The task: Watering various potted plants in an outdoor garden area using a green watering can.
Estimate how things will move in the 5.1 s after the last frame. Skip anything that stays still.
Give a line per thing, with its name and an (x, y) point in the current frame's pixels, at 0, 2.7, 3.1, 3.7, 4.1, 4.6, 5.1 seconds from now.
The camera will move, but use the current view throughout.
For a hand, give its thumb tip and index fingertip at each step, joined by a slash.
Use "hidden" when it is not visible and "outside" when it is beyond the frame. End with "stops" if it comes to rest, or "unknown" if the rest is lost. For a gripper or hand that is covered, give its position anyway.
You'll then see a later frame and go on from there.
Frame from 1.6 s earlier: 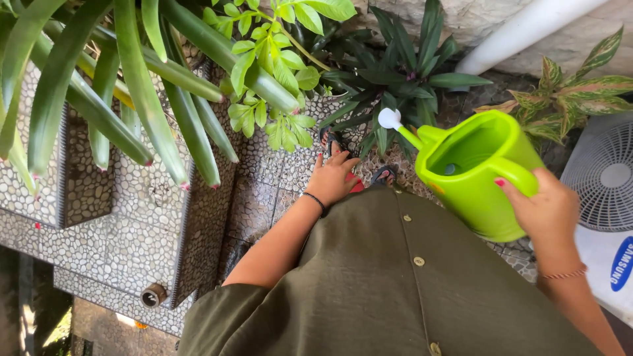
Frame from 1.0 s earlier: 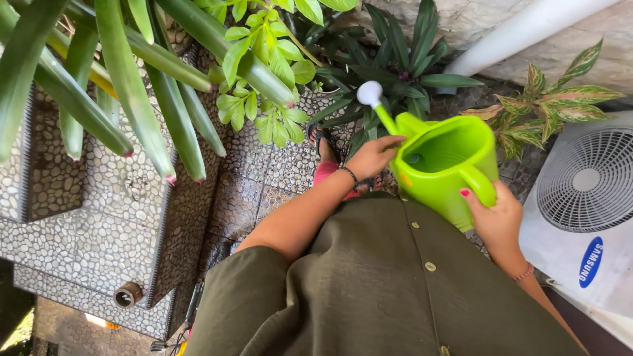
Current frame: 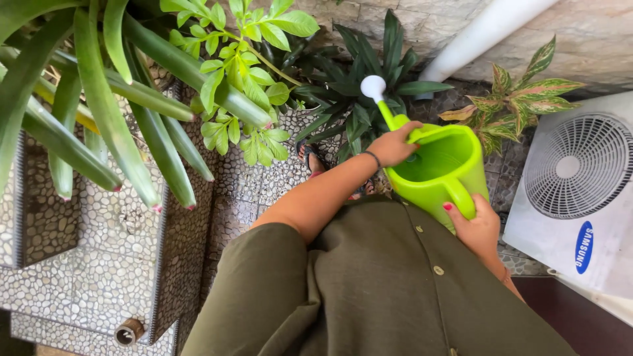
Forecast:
green plastic watering can: (438, 173) (325, 157) (324, 205) (366, 205) (432, 178) (463, 165) (469, 159)
left hand: (417, 148)/(423, 127) (315, 183)/(319, 157) (278, 216)/(280, 184) (327, 195)/(328, 171) (390, 168)/(388, 146) (423, 155)/(420, 135) (439, 146)/(441, 128)

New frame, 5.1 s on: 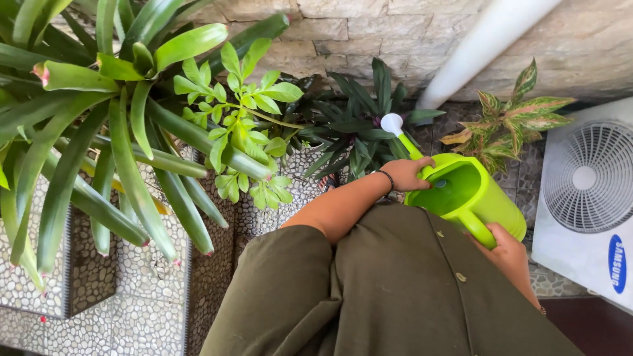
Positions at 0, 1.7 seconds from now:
green plastic watering can: (463, 196) outside
left hand: (431, 186)/(433, 167) (181, 213)/(147, 191)
right hand: (468, 237)/(479, 236) (235, 17)/outside

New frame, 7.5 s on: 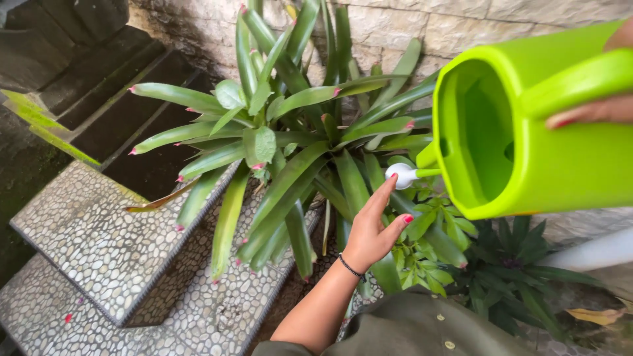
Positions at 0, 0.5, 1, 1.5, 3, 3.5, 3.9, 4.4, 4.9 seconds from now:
left hand: (412, 218)/(396, 175) (586, 240)/(593, 202) outside outside outside (561, 335)/(569, 333) (593, 320)/(607, 321) (625, 339)/(629, 331) outside

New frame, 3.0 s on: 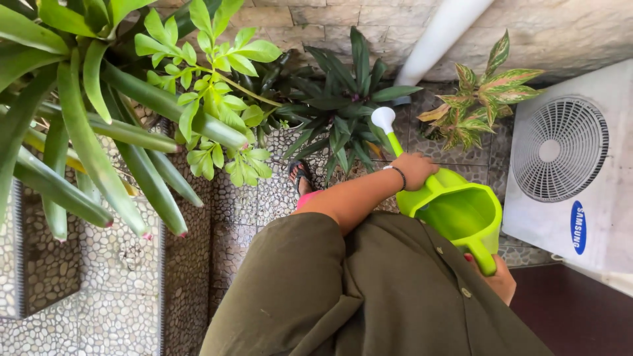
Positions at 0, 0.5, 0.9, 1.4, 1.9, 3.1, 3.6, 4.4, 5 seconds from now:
green plastic watering can: (453, 211) (412, 186) (425, 170) (459, 166) (490, 149) (502, 123) (454, 137) (603, 163) (546, 155)
left hand: (421, 179)/(435, 171) (372, 162)/(380, 156) (392, 139)/(403, 134) (419, 143)/(425, 133) (429, 137)/(436, 127) (433, 119)/(433, 109) (400, 131)/(398, 122) (502, 140)/(499, 117) (477, 143)/(470, 116)
right hand: (464, 254)/(474, 261) (426, 223)/(443, 224) (424, 220)/(440, 224) (477, 201)/(496, 204) (534, 158)/(544, 153) (538, 122)/(558, 117) (485, 139)/(496, 130) outside (590, 165)/(611, 173)

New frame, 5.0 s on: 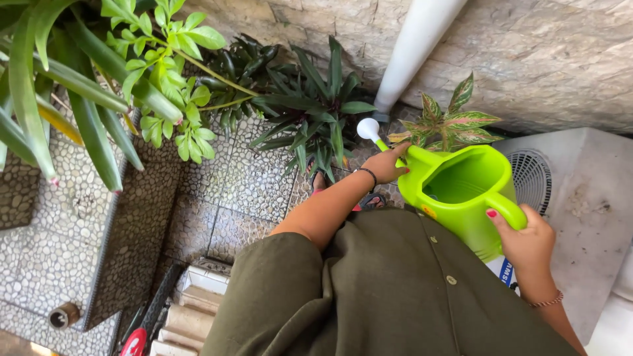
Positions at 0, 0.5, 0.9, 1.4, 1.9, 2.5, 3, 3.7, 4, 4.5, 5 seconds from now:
green plastic watering can: (462, 195) (525, 214) (493, 229) (526, 206) (468, 187) (403, 163) (414, 159) (425, 167) (415, 172) (403, 171) (354, 170)
left hand: (408, 169)/(411, 142) (409, 176)/(412, 158) (410, 181)/(410, 164) (408, 179)/(412, 162) (403, 165)/(411, 148) (357, 156)/(355, 146) (369, 155)/(364, 145) (380, 160)/(375, 146) (371, 160)/(364, 148) (347, 137)/(352, 143) (301, 101)/(318, 101)
right hand: (492, 212)/(509, 225) (534, 227)/(553, 248) (521, 235)/(542, 258) (540, 220)/(567, 247) (496, 203)/(520, 223) (426, 178)/(448, 175) (433, 175)/(452, 176) (444, 187)/(459, 193) (436, 192)/(451, 194) (435, 200)/(452, 204) (382, 211)/(402, 216)

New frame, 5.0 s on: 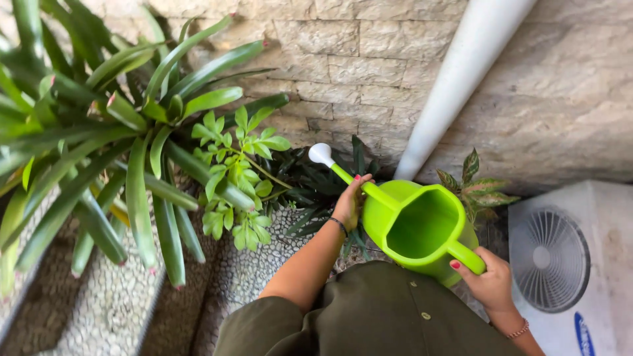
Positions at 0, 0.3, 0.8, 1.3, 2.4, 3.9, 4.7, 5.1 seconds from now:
green plastic watering can: (417, 229) (388, 227) (373, 235) (369, 234) (374, 239) (414, 243) (432, 263) (420, 264)
left hand: (361, 179)/(372, 178) (328, 172)/(341, 171) (315, 183)/(316, 182) (317, 169)/(324, 169) (299, 179)/(306, 187) (339, 203)/(340, 209) (394, 251)/(396, 250) (392, 252)/(389, 246)
right hand: (453, 264)/(473, 267) (427, 271)/(444, 277) (410, 287)/(424, 296) (404, 297)/(422, 298) (421, 289)/(439, 275) (462, 274)/(485, 269) (456, 278)/(468, 287) (437, 280)/(454, 289)

